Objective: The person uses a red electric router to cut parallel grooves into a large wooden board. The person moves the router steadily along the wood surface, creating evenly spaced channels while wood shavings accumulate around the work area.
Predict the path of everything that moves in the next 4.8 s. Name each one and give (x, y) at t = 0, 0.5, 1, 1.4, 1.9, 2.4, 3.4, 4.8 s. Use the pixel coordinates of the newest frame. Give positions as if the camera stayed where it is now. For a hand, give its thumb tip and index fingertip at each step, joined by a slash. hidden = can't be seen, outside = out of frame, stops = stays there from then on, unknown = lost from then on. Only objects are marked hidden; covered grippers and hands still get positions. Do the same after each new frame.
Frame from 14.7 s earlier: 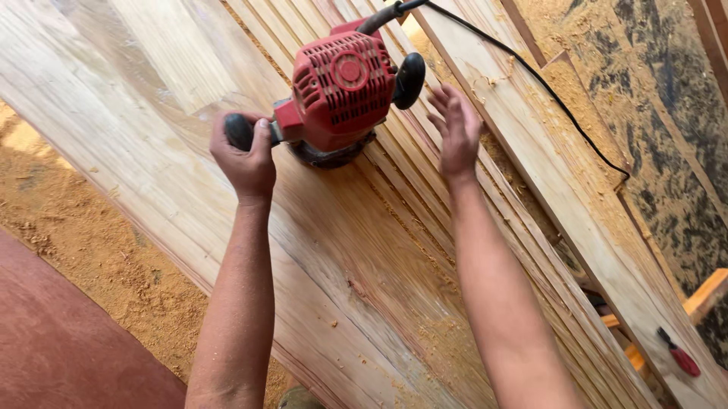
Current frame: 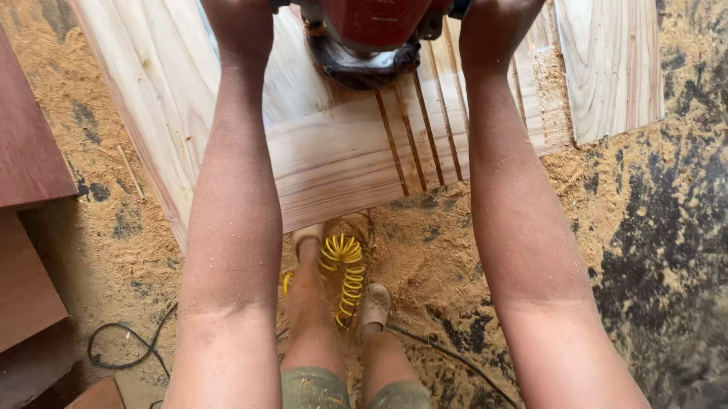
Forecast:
red electric router: hidden (378, 54) (387, 74) (388, 81) (391, 84) (397, 103) (417, 140) (447, 187)

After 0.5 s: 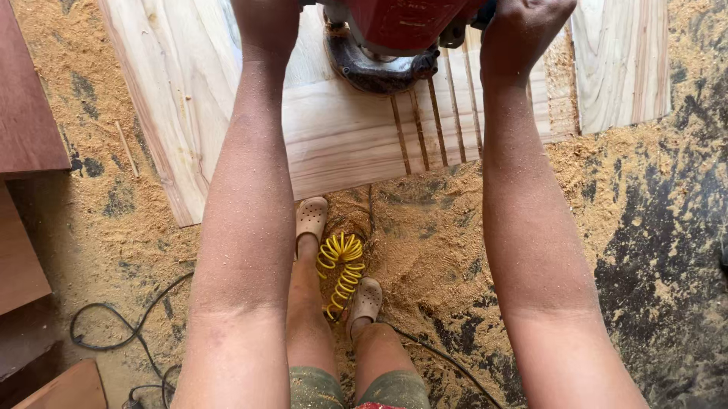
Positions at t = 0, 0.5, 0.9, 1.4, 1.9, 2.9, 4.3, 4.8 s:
red electric router: (389, 32) (397, 48) (399, 55) (401, 60) (405, 79) (424, 114) (452, 164) (459, 206)
right hand: outside/(520, 8) (515, 3)/(530, 10) (512, 12)/(519, 18) (516, 22)/(529, 24) (517, 38)/(541, 36) (524, 96)/(522, 107) (532, 161)/(531, 174) (508, 191)/(507, 207)

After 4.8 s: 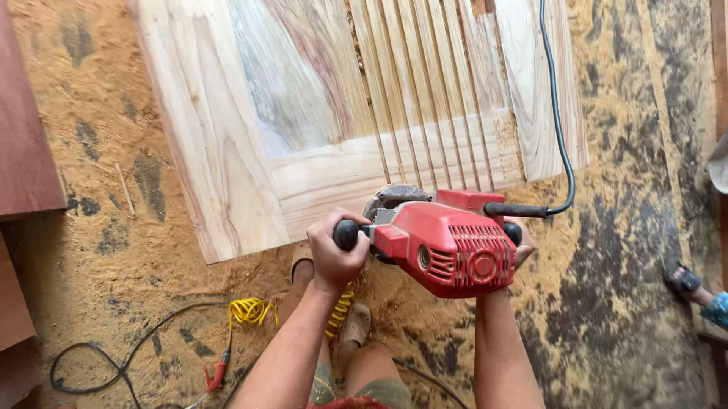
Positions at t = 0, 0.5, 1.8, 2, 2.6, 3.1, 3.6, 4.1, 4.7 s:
red electric router: (438, 241) (450, 301) (438, 286) (442, 289) (438, 294) (450, 298) (448, 285) (438, 272) (435, 284)
left hand: (360, 230)/(363, 224) (371, 288)/(370, 278) (351, 273)/(350, 262) (352, 273)/(351, 261) (354, 276)/(352, 263) (358, 280)/(355, 265) (351, 263)/(350, 249) (351, 257)/(349, 245) (348, 257)/(343, 243)
right hand: (476, 225)/(476, 239) (471, 256)/(471, 269) (465, 250)/(464, 262) (470, 257)/(468, 268) (479, 260)/(475, 272) (489, 270)/(483, 280) (479, 256)/(474, 266) (481, 242)/(474, 252) (495, 256)/(486, 265)

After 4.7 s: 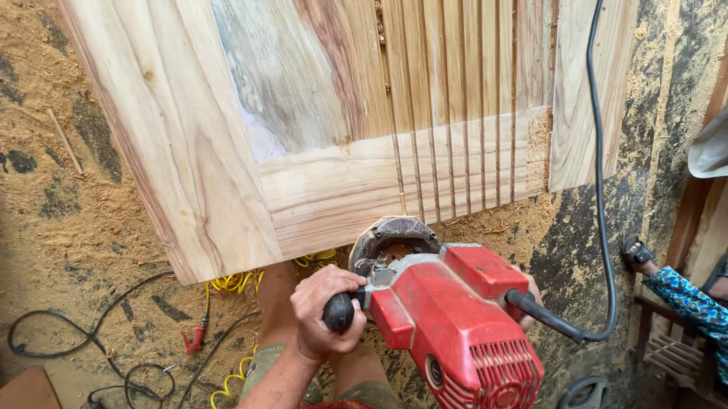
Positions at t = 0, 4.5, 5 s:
red electric router: (444, 316) (400, 174) (399, 167)
right hand: (501, 274)/(489, 279) (506, 163)/(526, 153) (506, 157)/(531, 146)

